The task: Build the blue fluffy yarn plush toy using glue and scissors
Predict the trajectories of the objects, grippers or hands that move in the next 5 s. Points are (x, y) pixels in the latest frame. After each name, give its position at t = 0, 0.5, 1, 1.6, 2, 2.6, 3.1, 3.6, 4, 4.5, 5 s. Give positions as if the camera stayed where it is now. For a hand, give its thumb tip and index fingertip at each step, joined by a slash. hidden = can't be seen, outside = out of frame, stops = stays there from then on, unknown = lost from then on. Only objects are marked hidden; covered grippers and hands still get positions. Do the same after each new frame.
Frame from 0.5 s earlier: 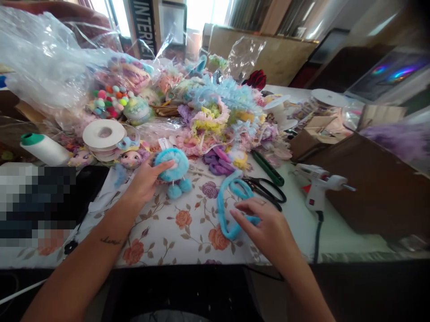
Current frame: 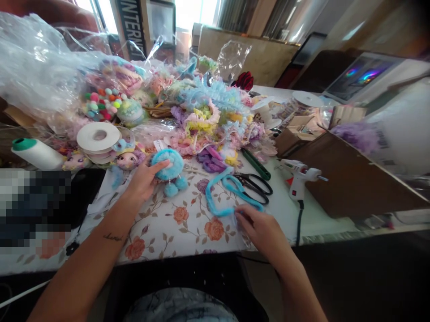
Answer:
blue fluffy plush toy: (169, 169) (169, 170) (170, 170) (163, 165) (170, 173) (174, 179) (181, 184) (180, 185) (180, 186) (181, 186) (181, 181)
long blue fluffy yarn strand: (225, 190) (241, 193) (244, 194) (231, 190) (230, 192) (230, 184) (239, 188) (231, 188) stops
left hand: (172, 161)/(167, 154) (171, 160)/(166, 155) (172, 161)/(168, 156) (164, 156)/(160, 151) (173, 163)/(170, 157) (177, 165)/(173, 162) (183, 169)/(182, 170) (184, 169)/(185, 171) (184, 169)/(186, 172) (184, 170)/(187, 171) (190, 177)/(186, 166)
right hand: (239, 214)/(234, 216) (266, 203)/(264, 201) (209, 184)/(208, 188) (232, 202)/(218, 199) (225, 202)/(218, 196) (204, 180)/(205, 186) (193, 172)/(197, 177) (189, 178)/(187, 182) (187, 179)/(184, 184) (186, 180)/(184, 182) (190, 180)/(183, 178)

